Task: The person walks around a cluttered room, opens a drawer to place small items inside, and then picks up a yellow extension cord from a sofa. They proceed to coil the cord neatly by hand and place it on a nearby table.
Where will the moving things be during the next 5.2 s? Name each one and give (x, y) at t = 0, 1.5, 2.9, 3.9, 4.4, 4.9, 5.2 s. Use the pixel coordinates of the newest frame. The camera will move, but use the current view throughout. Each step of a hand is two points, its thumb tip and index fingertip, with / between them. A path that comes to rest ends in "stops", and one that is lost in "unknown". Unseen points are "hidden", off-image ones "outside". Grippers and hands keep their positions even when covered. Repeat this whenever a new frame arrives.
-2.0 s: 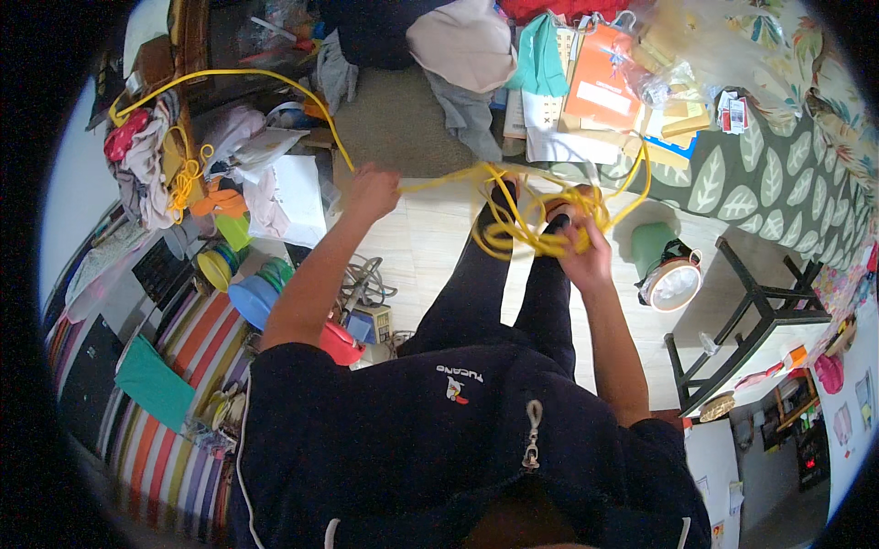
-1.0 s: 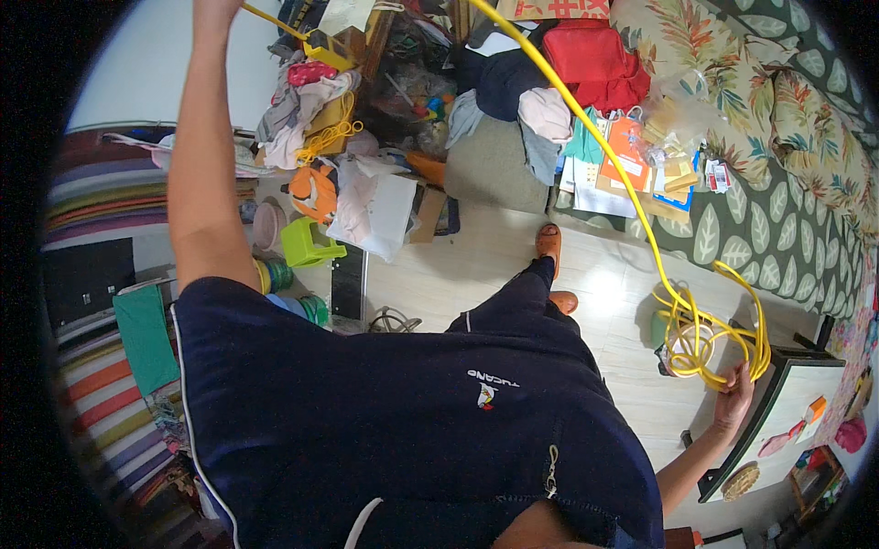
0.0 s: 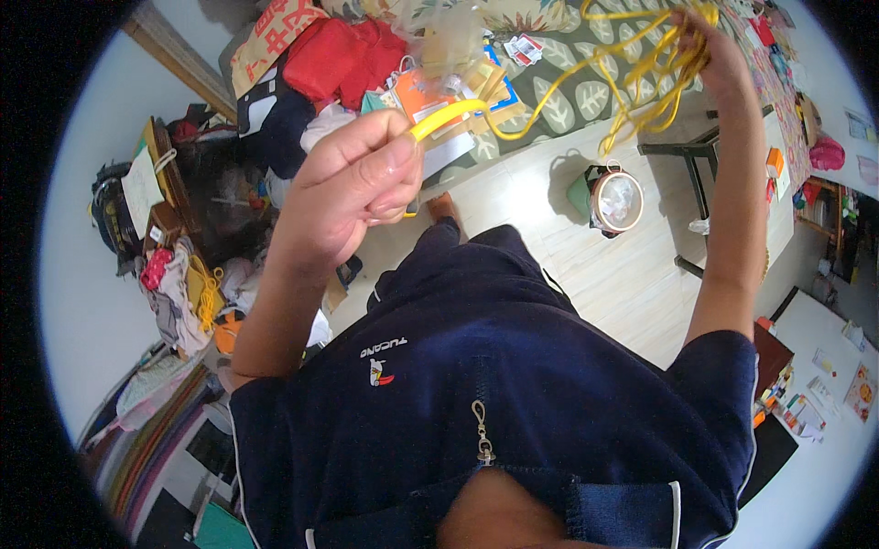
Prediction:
yellow extension cord: (639, 71) (525, 55) (374, 112) (382, 110) (433, 102) (267, 116) (241, 116)
right hand: (686, 10)/(671, 10) (569, 90)/(575, 87) (391, 114)/(383, 92) (472, 151)/(464, 142) (468, 100)/(462, 75) (628, 78)/(634, 79) (563, 60)/(574, 54)

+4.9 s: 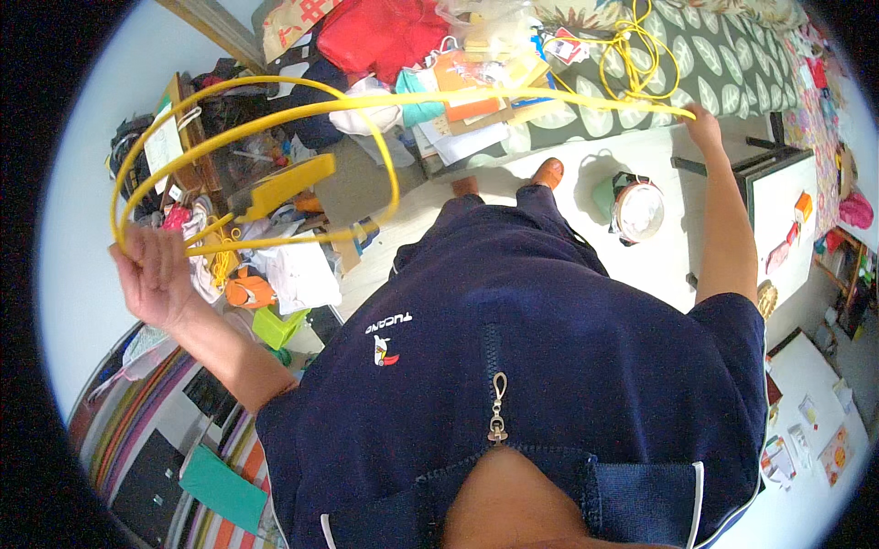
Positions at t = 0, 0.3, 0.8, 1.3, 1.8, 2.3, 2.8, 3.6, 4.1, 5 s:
yellow extension cord: (295, 117) (266, 122) (367, 168) (413, 158) (398, 177) (410, 191) (338, 158) (359, 136) (431, 137) (431, 177)
left hand: (116, 245)/(136, 256) (123, 224)/(141, 221) (333, 152)/(355, 154) (402, 152)/(419, 159) (371, 174)/(387, 186) (379, 174)/(398, 187) (213, 222)/(242, 246) (310, 128)/(328, 134) (387, 136)/(394, 153) (393, 145)/(415, 158)
right hand: (679, 106)/(684, 107) (615, 84)/(627, 76) (438, 166)/(430, 154) (447, 176)/(446, 150) (495, 111)/(495, 106) (418, 179)/(430, 159) (622, 75)/(624, 70) (455, 148)/(441, 139) (518, 86)/(520, 77) (406, 126)/(385, 113)

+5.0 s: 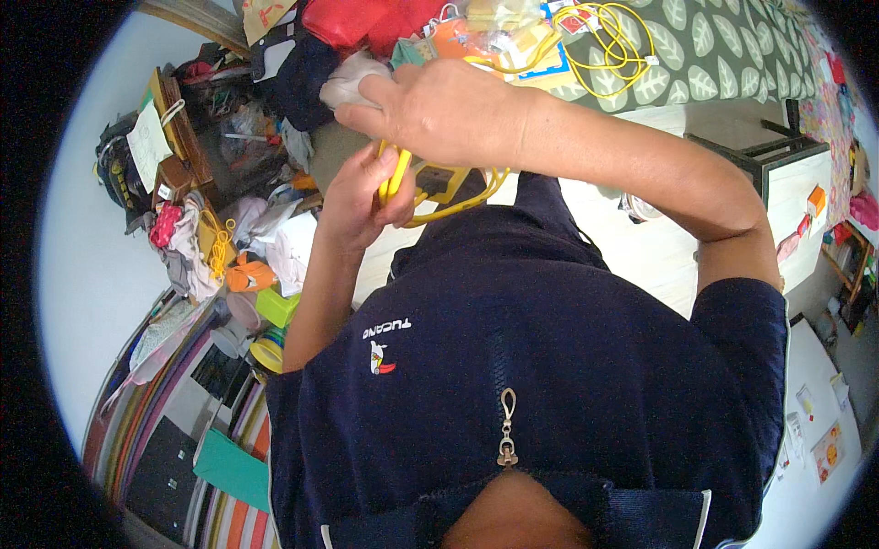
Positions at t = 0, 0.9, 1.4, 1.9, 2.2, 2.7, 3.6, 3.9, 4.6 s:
yellow extension cord: (433, 181) (243, 172) (349, 160) (435, 164) (375, 174) (240, 178) (421, 157) (422, 166) (446, 177)
left hand: (386, 146)/(414, 157) (159, 275)/(180, 264) (348, 163)/(360, 158) (399, 190)/(404, 204) (320, 232)/(326, 232) (151, 284)/(176, 280) (410, 161)/(429, 155) (394, 173)/(410, 180) (386, 251)/(385, 239)
right hand: (402, 121)/(375, 107) (652, 47)/(665, 50) (414, 206)/(389, 201) (525, 68)/(535, 50) (608, 7)/(617, 5) (640, 69)/(653, 68) (456, 216)/(445, 179) (558, 99)/(560, 83) (554, 53)/(563, 48)

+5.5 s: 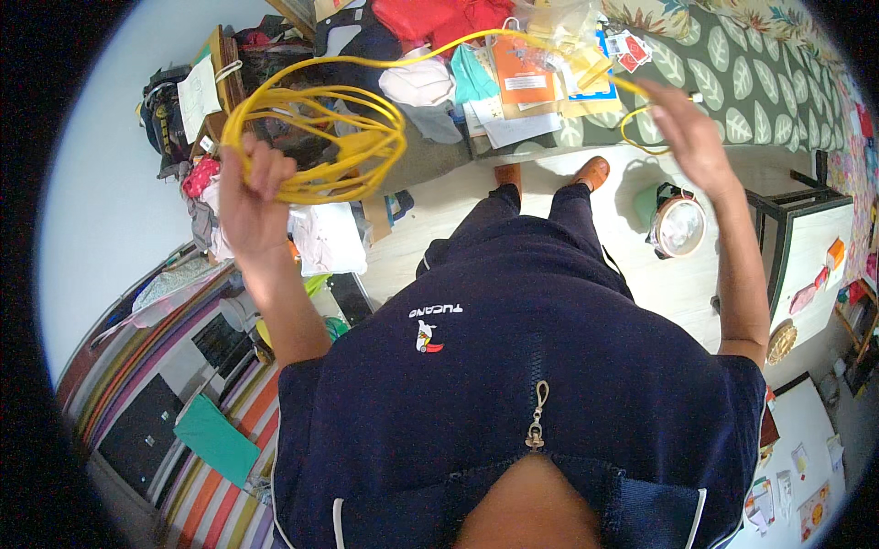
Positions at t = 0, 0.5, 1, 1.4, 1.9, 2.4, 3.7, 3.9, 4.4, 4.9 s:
yellow extension cord: (323, 137) (470, 136) (485, 157) (506, 171) (421, 159) (410, 80) (563, 89) (555, 87) (559, 85) (564, 90)
left hand: (222, 152)/(249, 150) (452, 152)/(468, 145) (471, 159)/(484, 164) (481, 204)/(477, 204) (308, 280)/(339, 221) (287, 54)/(309, 75) (472, 71)/(501, 63) (465, 72)/(495, 65) (505, 86)/(544, 60) (530, 102)/(560, 64)
right hand: (653, 115)/(649, 89) (483, 199)/(475, 178) (573, 131)/(581, 116) (518, 109)/(527, 93) (676, 72)/(685, 75) (613, 108)/(606, 107) (540, 36)/(530, 24) (543, 38)/(530, 41) (557, 42)/(534, 34) (544, 39)/(533, 46)

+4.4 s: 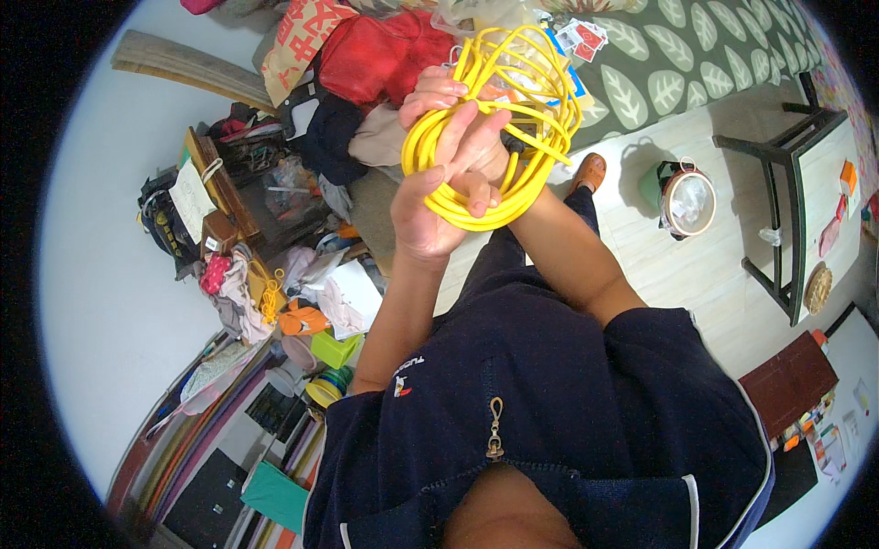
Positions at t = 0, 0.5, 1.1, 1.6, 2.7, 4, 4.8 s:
yellow extension cord: (494, 130) (504, 131) (500, 137) (514, 159) (559, 192) (506, 185) (533, 190)
left hand: (429, 165)/(471, 108) (460, 171)/(489, 105) (481, 163)/(497, 118) (484, 157)/(503, 135) (530, 187)/(544, 174) (517, 230)/(511, 231) (545, 274)/(536, 265)
right hand: (482, 79)/(457, 80) (471, 78)/(463, 90) (463, 85)/(456, 98) (481, 128)/(457, 127) (524, 188)/(529, 176) (513, 135)/(491, 135) (552, 84)/(556, 81)

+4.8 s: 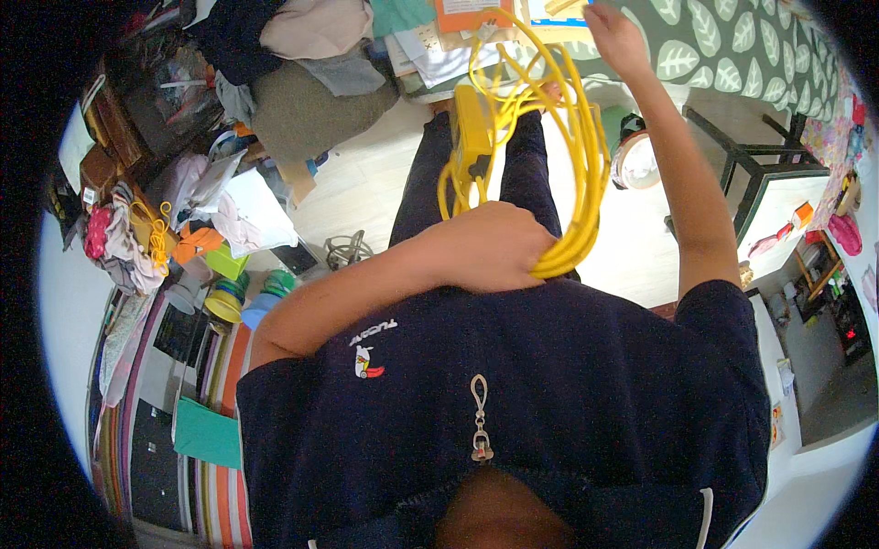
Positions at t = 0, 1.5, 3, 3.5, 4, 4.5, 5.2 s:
yellow extension cord: (526, 144) (558, 187) (482, 130) (559, 158) (520, 156) (475, 100) (544, 108)
left hand: (534, 280)/(520, 258) (553, 265)/(550, 250) (502, 218)/(501, 191) (529, 208)/(514, 181) (469, 132)/(466, 152) (354, 37)/(367, 74) (504, 92)/(484, 132)
right hand: (584, 13)/(586, 10) outside (717, 178)/(702, 170) (624, 95)/(594, 77) (733, 188)/(708, 160) (515, 238)/(512, 226) (482, 102)/(446, 76)

